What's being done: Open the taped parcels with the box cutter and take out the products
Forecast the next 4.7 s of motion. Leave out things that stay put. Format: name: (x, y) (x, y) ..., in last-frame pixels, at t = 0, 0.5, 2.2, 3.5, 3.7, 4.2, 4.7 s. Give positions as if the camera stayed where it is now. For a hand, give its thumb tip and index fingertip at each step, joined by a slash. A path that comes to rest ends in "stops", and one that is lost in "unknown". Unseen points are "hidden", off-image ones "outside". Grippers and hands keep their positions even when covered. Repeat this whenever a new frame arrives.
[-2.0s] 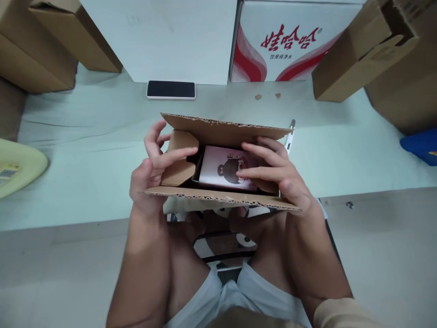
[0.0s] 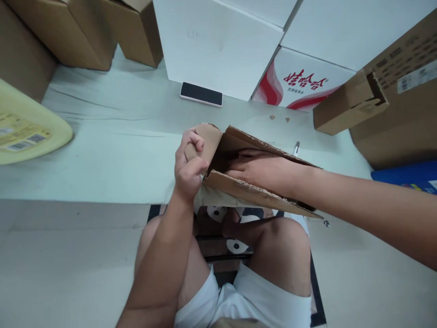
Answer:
brown cardboard parcel: (249, 173) (241, 171) (183, 116) stops
pink cartoon product box: (260, 174) (263, 177) (283, 199) (420, 121) (332, 168) (341, 166) hidden
left hand: (210, 154)/(195, 154) (200, 153)/(187, 155) (228, 164)/(221, 152) (354, 168)/(332, 134) (297, 180)/(289, 157) (268, 174)/(259, 182) (261, 177)/(252, 185)
right hand: (239, 184)/(232, 183) (282, 188)/(265, 185) (290, 220)/(303, 185) (394, 205)/(381, 153) (347, 191)/(340, 175) (352, 171)/(348, 178) unknown

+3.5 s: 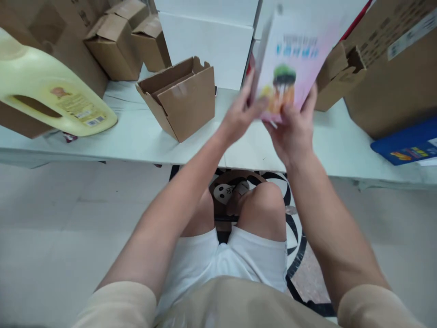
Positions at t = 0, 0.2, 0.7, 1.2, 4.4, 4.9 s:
brown cardboard parcel: (181, 98) (181, 98) (181, 98) (181, 98) (350, 130) (346, 101)
pink cartoon product box: (297, 59) (284, 118) (323, 132) hidden (318, 84) (318, 84)
left hand: (264, 97)/(271, 88) (259, 132)/(260, 121) (247, 139)/(240, 146) (243, 143)/(236, 150) (203, 185)/(197, 174) (202, 185)/(200, 182)
right hand: (282, 111)/(294, 90) (293, 132)/(296, 127) (334, 136)/(332, 143) unknown

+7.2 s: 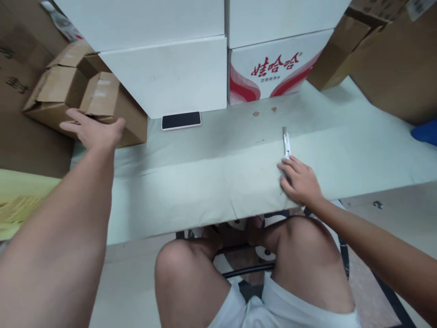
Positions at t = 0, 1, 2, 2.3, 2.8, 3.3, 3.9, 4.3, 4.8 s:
cardboard parcel with tape strips: (115, 109) (214, 185) (261, 198) (259, 198) (258, 199) (260, 199) (260, 198) (259, 193) (275, 213)
white box cutter: (286, 144) (287, 144) (355, 146) (285, 191) (299, 192) (305, 182) (354, 166) (311, 158) (328, 182)
left hand: (130, 126)/(93, 109) (199, 231)/(167, 195) (224, 204)/(216, 185) (224, 204)/(216, 186) (223, 205)/(217, 185) (224, 212)/(217, 186) (223, 208)/(214, 185) (223, 203)/(205, 183) (218, 228)/(224, 222)
right hand: (282, 177)/(277, 167) (286, 176)/(280, 166) (353, 183)/(352, 166) (306, 230)/(296, 211) (310, 211)/(302, 202) (314, 197)/(314, 198) (368, 184)/(356, 176) (314, 168)/(314, 158) (355, 207)/(320, 212)

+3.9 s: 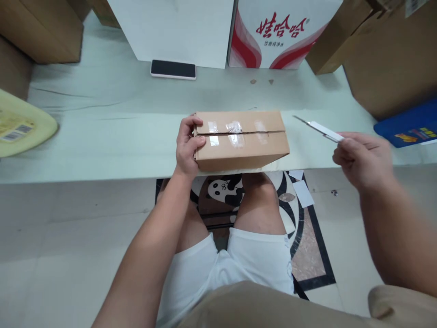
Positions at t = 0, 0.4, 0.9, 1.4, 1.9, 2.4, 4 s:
cardboard parcel with tape strips: (240, 140) (235, 140) (240, 143) (241, 160) (247, 154) (247, 147) (157, 97)
white and teal product box: hidden hidden (240, 158) (240, 158) (240, 158) (226, 163) (369, 105)
white box cutter: (322, 130) (291, 130) (299, 127) stops
left hand: (204, 140)/(199, 125) (205, 137)/(190, 123) (197, 142)/(204, 151) (201, 169)/(216, 157) (203, 171)/(203, 161) (195, 158)/(202, 156) (71, 90)/(94, 104)
right hand: (329, 140)/(322, 139) (291, 137)/(294, 131) (314, 137)/(287, 151) (270, 170)/(264, 172) (295, 165)/(305, 168) (216, 156)/(207, 160) (329, 143)/(384, 91)

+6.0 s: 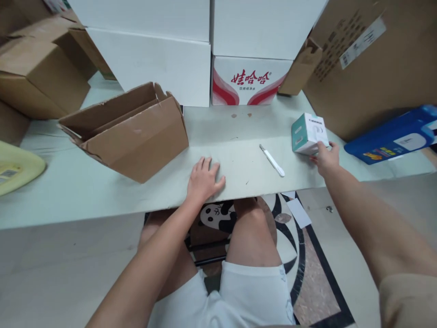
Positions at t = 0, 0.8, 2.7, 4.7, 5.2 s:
cardboard parcel with tape strips: (130, 132) (130, 132) (310, 102) (305, 93) (305, 93)
white and teal product box: (309, 135) (284, 86) (284, 86) hidden hidden
cardboard parcel with taped seam: (42, 80) (42, 80) (42, 80) (47, 75) (148, 145)
white box cutter: (272, 160) (272, 160) (272, 160) (262, 162) (264, 161)
left hand: (222, 177)/(218, 166) (220, 177)/(217, 169) (221, 177)/(218, 168) (111, 101)/(52, 74) (131, 179)/(102, 151)
right hand: (314, 139)/(318, 135) (276, 129)/(276, 125) (337, 102)/(321, 105) (260, 175)/(260, 166) (262, 174)/(262, 165)

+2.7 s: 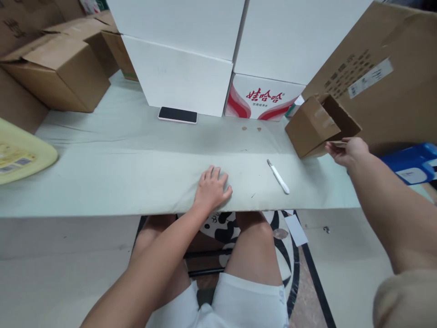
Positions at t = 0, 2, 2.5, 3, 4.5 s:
cardboard parcel with tape strips: (321, 126) (315, 115) stops
cardboard parcel with taped seam: (61, 73) (79, 72) (162, 147) (217, 167) (212, 182)
white box cutter: (278, 177) (268, 176) (270, 175) (269, 174) (298, 181)
left hand: (228, 187)/(226, 177) (136, 103)/(86, 73) (145, 180)/(121, 151) (194, 178)/(183, 162) (186, 188)/(179, 171)
right hand: (347, 130)/(331, 129) (265, 189)/(266, 180) (268, 189)/(268, 179) (268, 189)/(268, 178) (283, 178)/(287, 171)

